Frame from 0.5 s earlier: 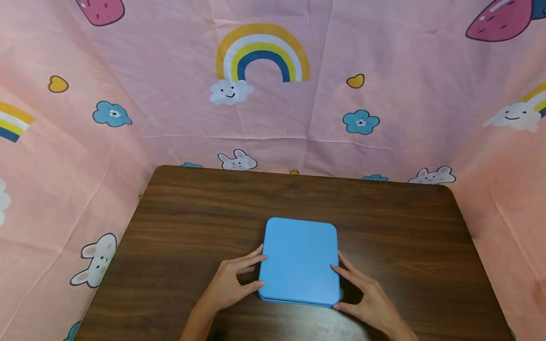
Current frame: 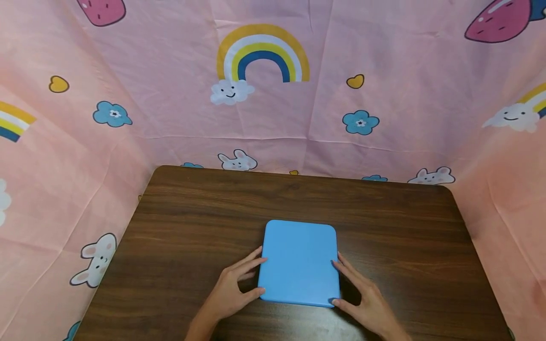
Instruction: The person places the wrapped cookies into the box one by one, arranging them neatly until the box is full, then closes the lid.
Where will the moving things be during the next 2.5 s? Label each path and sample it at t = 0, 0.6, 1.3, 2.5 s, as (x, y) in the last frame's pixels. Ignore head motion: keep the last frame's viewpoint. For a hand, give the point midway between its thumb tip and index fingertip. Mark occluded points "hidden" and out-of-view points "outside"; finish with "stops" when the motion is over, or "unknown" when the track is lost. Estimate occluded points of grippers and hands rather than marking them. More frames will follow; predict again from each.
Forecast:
left hand: (257, 273) (259, 277) (260, 260) (265, 230)
right hand: (323, 281) (321, 279) (324, 262) (321, 233)

